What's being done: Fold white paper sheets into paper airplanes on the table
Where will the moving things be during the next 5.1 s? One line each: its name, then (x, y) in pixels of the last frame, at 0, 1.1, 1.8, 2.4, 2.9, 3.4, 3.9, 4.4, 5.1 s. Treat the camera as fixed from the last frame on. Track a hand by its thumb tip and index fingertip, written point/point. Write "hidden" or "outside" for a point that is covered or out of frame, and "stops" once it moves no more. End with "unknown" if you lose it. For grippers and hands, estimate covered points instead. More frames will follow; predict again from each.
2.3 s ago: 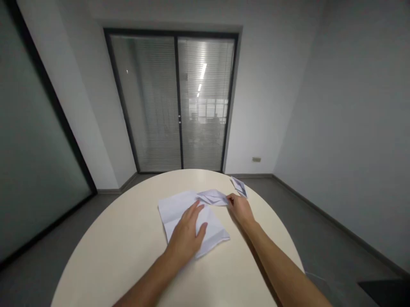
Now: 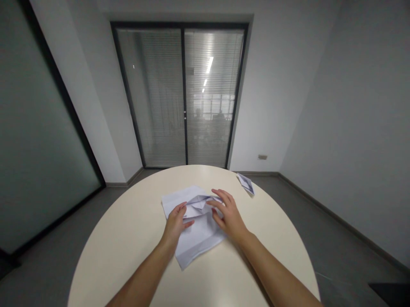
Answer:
white creased paper sheet: (199, 206) (198, 209) (203, 212) (210, 216) (206, 211) (201, 212) (208, 205) (202, 212) (196, 198)
left hand: (187, 207)/(188, 203) (184, 203)/(185, 206) (188, 205)/(188, 207) (202, 230)/(197, 202) (187, 207)/(189, 208) (181, 200)/(187, 199) (187, 203)/(188, 209) (180, 201)/(181, 206) (170, 197)/(172, 201)
right hand: (214, 212)/(206, 204) (217, 208)/(211, 204) (221, 200)/(220, 202) (225, 194)/(225, 203) (223, 198)/(224, 193) (216, 202)/(215, 203) (225, 195)/(221, 192) unknown

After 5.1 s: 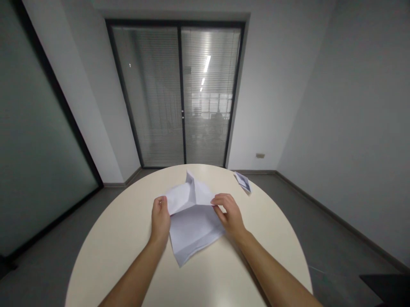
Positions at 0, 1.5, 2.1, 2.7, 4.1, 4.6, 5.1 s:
white creased paper sheet: (191, 195) (190, 204) (190, 196) (191, 212) (188, 191) stops
white creased paper sheet: (243, 182) (243, 182) (243, 182) (243, 182) (207, 194) (202, 221) (200, 221)
left hand: (166, 195)/(168, 199) (173, 198)/(168, 199) (164, 194)/(161, 191) (172, 201)/(164, 192) (192, 208)/(183, 192) (196, 211)/(194, 203) (194, 209)/(195, 211)
right hand: (215, 205)/(211, 205) (211, 205)/(211, 190) (221, 194)/(219, 197) (216, 211)/(213, 201) (228, 192)/(225, 189) (215, 203)/(211, 200) (211, 206)/(206, 207)

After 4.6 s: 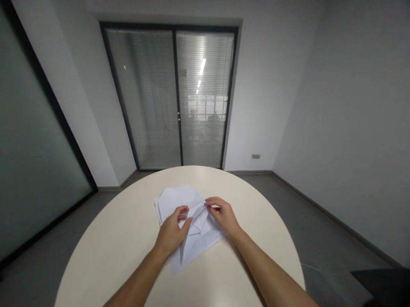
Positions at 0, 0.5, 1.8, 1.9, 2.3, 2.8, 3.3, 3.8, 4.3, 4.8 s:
white creased paper sheet: (195, 227) (193, 227) (197, 223) (197, 221) (199, 221) (200, 230) (202, 226) (197, 219) (199, 208) (206, 202)
left hand: (190, 216)/(188, 208) (188, 214)/(190, 216) (188, 210)/(191, 206) (187, 209)/(191, 207) (187, 211)/(190, 207) (190, 215)/(196, 212) (192, 215)/(190, 209) (183, 215)/(185, 214) (181, 204)/(185, 207) (188, 209)/(187, 208)
right hand: (209, 207)/(205, 205) (204, 211)/(200, 212) (208, 202)/(203, 201) (206, 207)/(203, 201) (205, 211)/(202, 202) (205, 210)/(200, 211) (212, 204)/(213, 207) (215, 196)/(216, 199) (219, 201)/(219, 198) (226, 192)/(220, 188)

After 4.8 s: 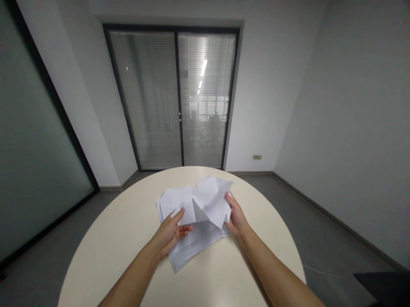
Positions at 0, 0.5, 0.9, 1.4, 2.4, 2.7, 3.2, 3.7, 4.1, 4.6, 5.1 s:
white creased paper sheet: (204, 203) (198, 197) (194, 204) (189, 218) (190, 217) (188, 217) (182, 207) (199, 196) (195, 220) (169, 226) (151, 217)
stack of white paper sheets: (188, 255) (188, 255) (188, 255) (188, 255) (187, 230) (183, 230) (178, 214) (199, 201) (198, 229) (170, 228) (152, 218)
left hand: (187, 209)/(187, 208) (182, 207)/(181, 199) (167, 202)/(164, 193) (164, 204)/(157, 193) (178, 218)/(180, 209) (176, 221)/(179, 212) (170, 208)/(180, 217) (176, 207)/(178, 208) (168, 200)/(169, 198) (151, 210)/(150, 213) (180, 221)/(178, 203)
right hand: (224, 193)/(219, 189) (224, 193)/(221, 191) (222, 198)/(222, 192) (215, 214)/(212, 217) (191, 245)/(187, 245) (183, 251)/(188, 252) (194, 224)/(190, 225) (218, 203)/(221, 194) (223, 200)/(228, 184) (213, 212)/(211, 198) (206, 217)/(202, 207)

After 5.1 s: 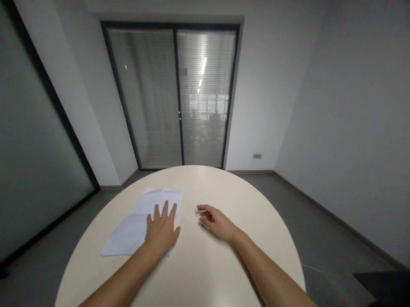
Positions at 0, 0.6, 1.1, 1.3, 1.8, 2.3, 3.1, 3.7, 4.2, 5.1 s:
white creased paper sheet: (143, 220) (136, 210) (136, 210) (136, 210) (136, 210) (136, 210) (134, 209) (146, 207) (192, 224) (198, 229)
stack of white paper sheets: (142, 223) (133, 211) stops
left hand: (174, 224)/(173, 205) (170, 214)/(176, 206) (188, 216)/(189, 206) unknown
right hand: (201, 220)/(198, 209) (195, 221)/(197, 207) (198, 216)/(196, 206) (197, 219)/(196, 207) (198, 219)/(196, 208) (197, 219)/(196, 207) (196, 220)/(195, 209) (197, 217)/(196, 205) (200, 215)/(201, 203) (208, 209)/(216, 200)

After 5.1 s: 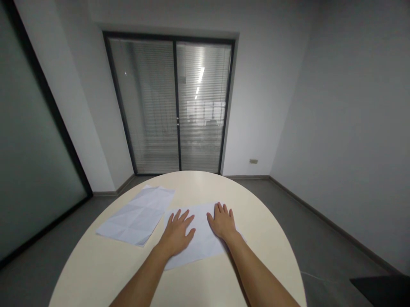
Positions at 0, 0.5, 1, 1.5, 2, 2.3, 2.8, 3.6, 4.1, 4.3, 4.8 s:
white creased paper sheet: (201, 232) (201, 238) (200, 235) (201, 233) (200, 231) (198, 228) (199, 223) (201, 232) (199, 220) stops
left hand: (194, 230)/(195, 216) (191, 229)/(189, 215) (188, 225)/(185, 213) (190, 226)/(189, 215) (190, 228)/(188, 215) (189, 226)/(187, 214) (191, 223)/(187, 223) (193, 235)/(193, 220) (198, 246)/(199, 223) (198, 251)/(199, 223) (198, 246)/(198, 224)
right hand: (209, 213)/(216, 204) (207, 213)/(215, 203) (196, 223)/(202, 210) (196, 221)/(200, 207) (208, 212)/(214, 203) (195, 225)/(199, 211) (205, 219)/(205, 209) (206, 219)/(206, 209) (200, 222)/(201, 210) (201, 222)/(201, 210) (201, 229)/(198, 217)

